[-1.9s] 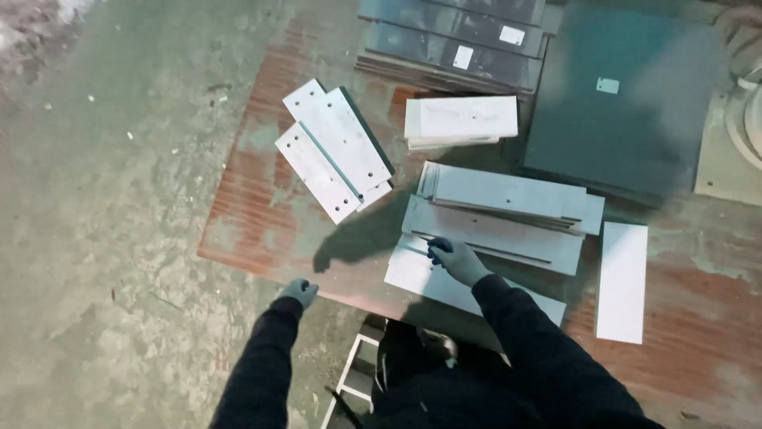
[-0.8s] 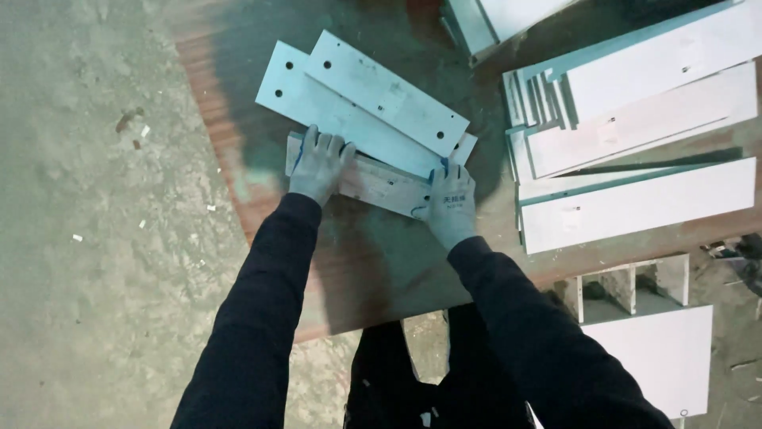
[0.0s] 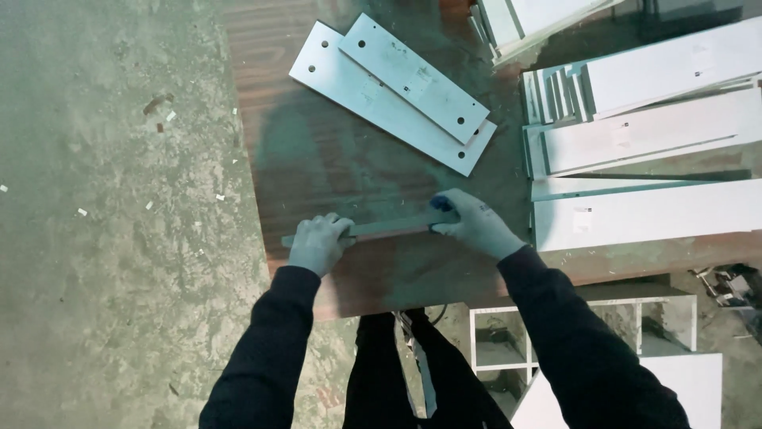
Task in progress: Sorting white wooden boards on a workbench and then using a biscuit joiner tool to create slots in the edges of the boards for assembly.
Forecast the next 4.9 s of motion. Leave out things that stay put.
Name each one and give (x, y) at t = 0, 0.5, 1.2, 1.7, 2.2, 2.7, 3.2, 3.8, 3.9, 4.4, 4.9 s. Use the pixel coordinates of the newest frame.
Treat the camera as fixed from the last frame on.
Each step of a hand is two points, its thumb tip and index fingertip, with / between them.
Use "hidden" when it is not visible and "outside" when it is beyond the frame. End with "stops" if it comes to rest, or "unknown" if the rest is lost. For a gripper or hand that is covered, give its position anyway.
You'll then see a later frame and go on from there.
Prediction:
short white board with drilled holes: (413, 79) (407, 73) (355, 179) (349, 205) (368, 237) (368, 242) (368, 242) (368, 242) (368, 242) hidden hidden
long white board with four corner holes: (387, 107) (387, 107) (387, 107) (387, 107) (402, 102) (391, 110) (370, 147) (361, 206) (359, 238) (372, 240) (364, 247)
stack of small white boards: (536, 21) (536, 21) (536, 21) (536, 21) (536, 21) (536, 21) (536, 21) (536, 21) (536, 21) (536, 21) outside
left hand: (345, 244)/(348, 230) (344, 232)/(339, 203) (313, 208)/(325, 179) (317, 219)/(315, 206) (324, 240)/(330, 222) (341, 152)/(349, 107) (306, 152)/(321, 132) (306, 223)/(309, 207) (302, 233)/(310, 217) (340, 255)/(342, 211) (358, 276)/(370, 218)
right hand: (435, 231)/(435, 202) (430, 133)/(463, 82) (404, 191)/(403, 184) (416, 192)/(421, 187) (427, 174)/(451, 116) (441, 161)/(451, 113) (421, 161)/(420, 157) (438, 198)/(452, 191) (426, 217)/(437, 200) (488, 175)/(495, 163) (514, 56)/outside

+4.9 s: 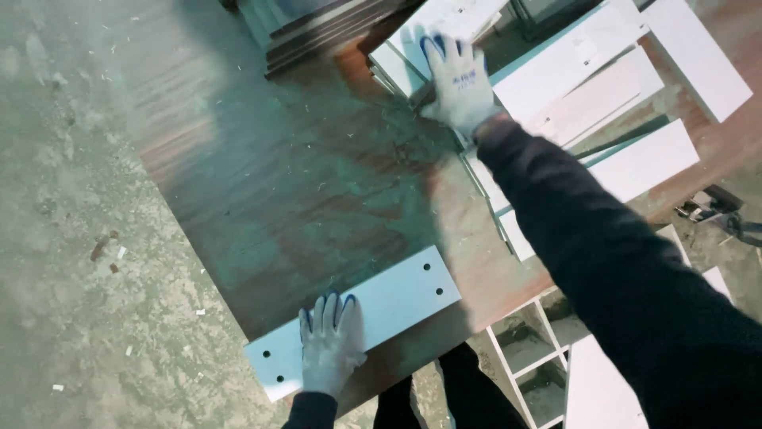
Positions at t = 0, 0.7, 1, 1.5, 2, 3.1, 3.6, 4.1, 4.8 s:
long white board with four corner holes: (355, 322) (399, 311) stops
stack of small white boards: (435, 36) (414, 95) (413, 97) (422, 54) (422, 52) (395, 83) (405, 60) (427, 39) (427, 39)
left hand: (360, 359)/(349, 298) (356, 164)/(355, 159) (356, 148)/(356, 157) (370, 101)/(363, 107) (376, 81)/(356, 87) (338, 118)/(321, 122) (362, 92)/(349, 94) (414, 73)/(404, 82) (532, 120)/(543, 47)
right hand: (419, 107)/(424, 37) (391, 183)/(347, 141) (418, 12)/outside outside outside/(464, 16) outside/(453, 16) outside (629, 10)/outside (550, 193)/(579, 169)

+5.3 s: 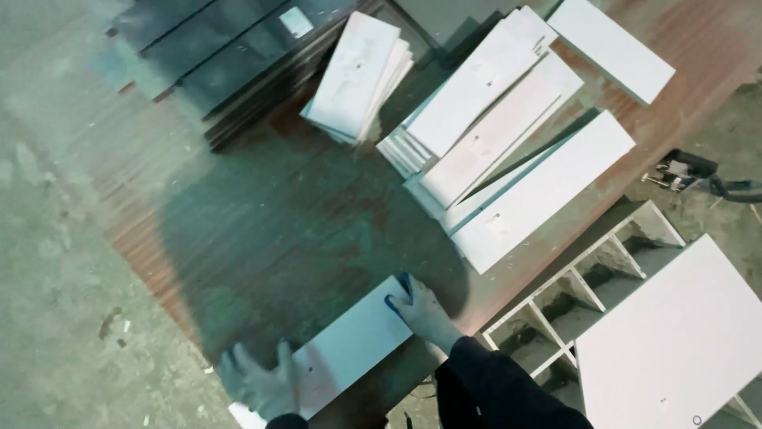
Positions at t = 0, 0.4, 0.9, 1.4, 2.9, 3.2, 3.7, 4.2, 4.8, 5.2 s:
long white board with four corner holes: (331, 357) (329, 354) (337, 356) (334, 401) (372, 412) outside outside outside outside outside
left hand: (288, 341)/(243, 343) (252, 396)/(251, 407) (251, 411)/(257, 402) outside outside/(362, 406) outside outside outside outside outside
right hand: (390, 299)/(410, 274) (362, 326)/(393, 298) (370, 338)/(392, 318) (401, 388)/(410, 363) outside outside outside outside outside outside

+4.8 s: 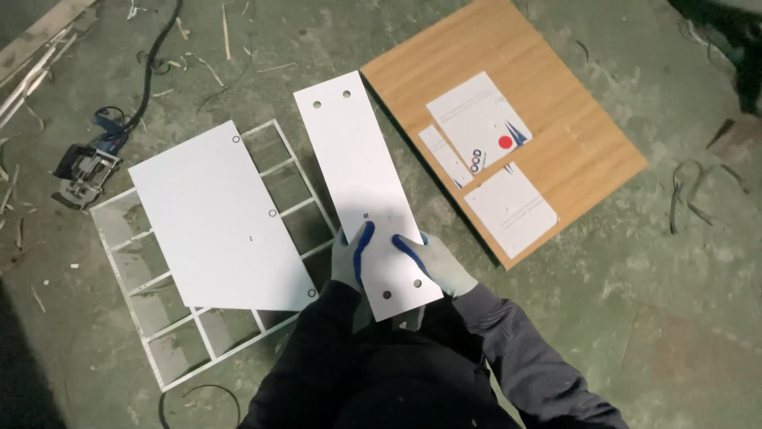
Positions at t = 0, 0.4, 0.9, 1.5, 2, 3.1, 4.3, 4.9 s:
short white board with drilled holes: (299, 381) (299, 381) (299, 381) (299, 381) (299, 381) (299, 381) (299, 381) (210, 190)
long white board with four corner holes: (367, 197) (314, 77) (232, 38) (75, 53) (116, 116) (222, 201) (176, 157) (183, 125)
left hand: (377, 218)/(364, 214) (336, 84)/(323, 101) (225, 13)/(246, 44) (90, 50)/(120, 62) (131, 103)/(150, 114) (235, 199)/(245, 209) (196, 145)/(176, 158) (222, 182)/(225, 202)
right hand: (383, 239)/(384, 249) (354, 101)/(358, 118) (260, 38)/(283, 52) (105, 24)/(118, 29) (126, 81)/(139, 86) (173, 174)/(180, 175) (118, 159)/(125, 160) (127, 141)/(133, 139)

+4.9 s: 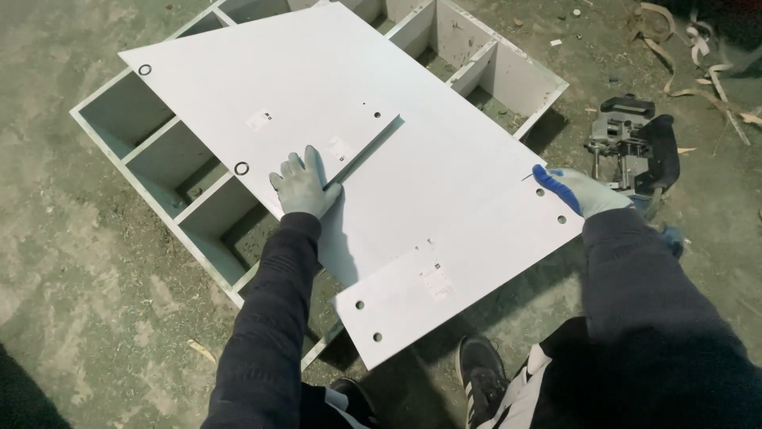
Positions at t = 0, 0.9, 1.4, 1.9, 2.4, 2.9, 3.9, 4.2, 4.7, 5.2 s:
short white board with drilled holes: (337, 153) (290, 130) (282, 133) stops
long white board with four corner holes: (458, 269) (467, 202) (446, 204) (439, 215) (441, 217) (433, 238) (423, 239) (399, 231) stops
left hand: (341, 189)/(310, 150) (308, 161)/(257, 138) (387, 191)/(364, 155) (404, 170)/(385, 134) (480, 228)/(442, 182) (438, 262)/(448, 208) (468, 245)/(456, 197) (482, 236)/(463, 186) (486, 223)/(474, 181) (503, 207)/(488, 166)
right hand: (529, 169)/(530, 189) (566, 178)/(557, 192) (542, 193)/(534, 203) (517, 248)/(520, 246) (486, 225)/(485, 226) (503, 209)/(513, 220) (506, 214)/(531, 185) (551, 191)/(570, 171) (598, 211)/(637, 187) (646, 167)/(693, 154)

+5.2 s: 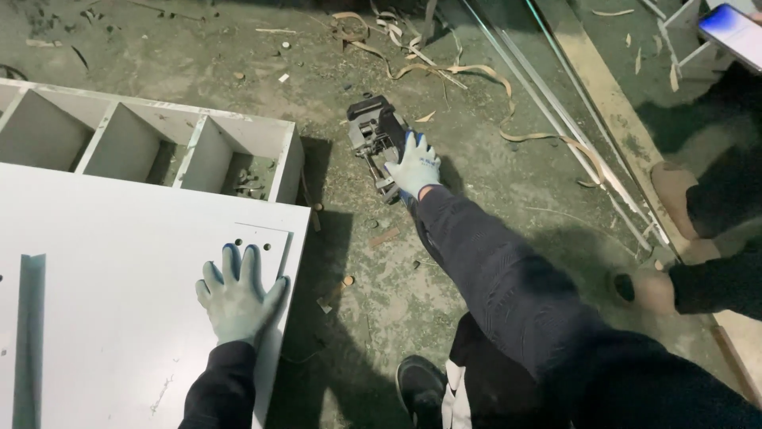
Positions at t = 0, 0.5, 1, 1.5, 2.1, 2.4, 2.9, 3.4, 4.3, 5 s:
long white board with four corner holes: (238, 334) (238, 334) (238, 334) (238, 334) (238, 334) (238, 334) (233, 340) (229, 345) (247, 331) (253, 329)
blue and silver biscuit joiner: (389, 155) (394, 164) (393, 159) (395, 198) (386, 239) (368, 241) (342, 259) (335, 270) (330, 283) (340, 267)
left hand: (285, 279)/(250, 249) (283, 274)/(251, 246) (281, 272)/(250, 246) (281, 274)/(250, 248) (274, 281)/(262, 250) (273, 297)/(257, 262) (263, 332)/(214, 291) (237, 361)/(188, 313) (258, 360)/(212, 307) (274, 358)/(223, 304)
right hand: (385, 164)/(412, 134) (387, 141)/(401, 139) (386, 144)/(387, 142) (392, 182)/(395, 182) (377, 243)/(386, 239) (342, 242)/(356, 242) (316, 270)/(331, 270) (299, 270)/(327, 271) (290, 285)/(320, 288) (307, 259)/(330, 261)

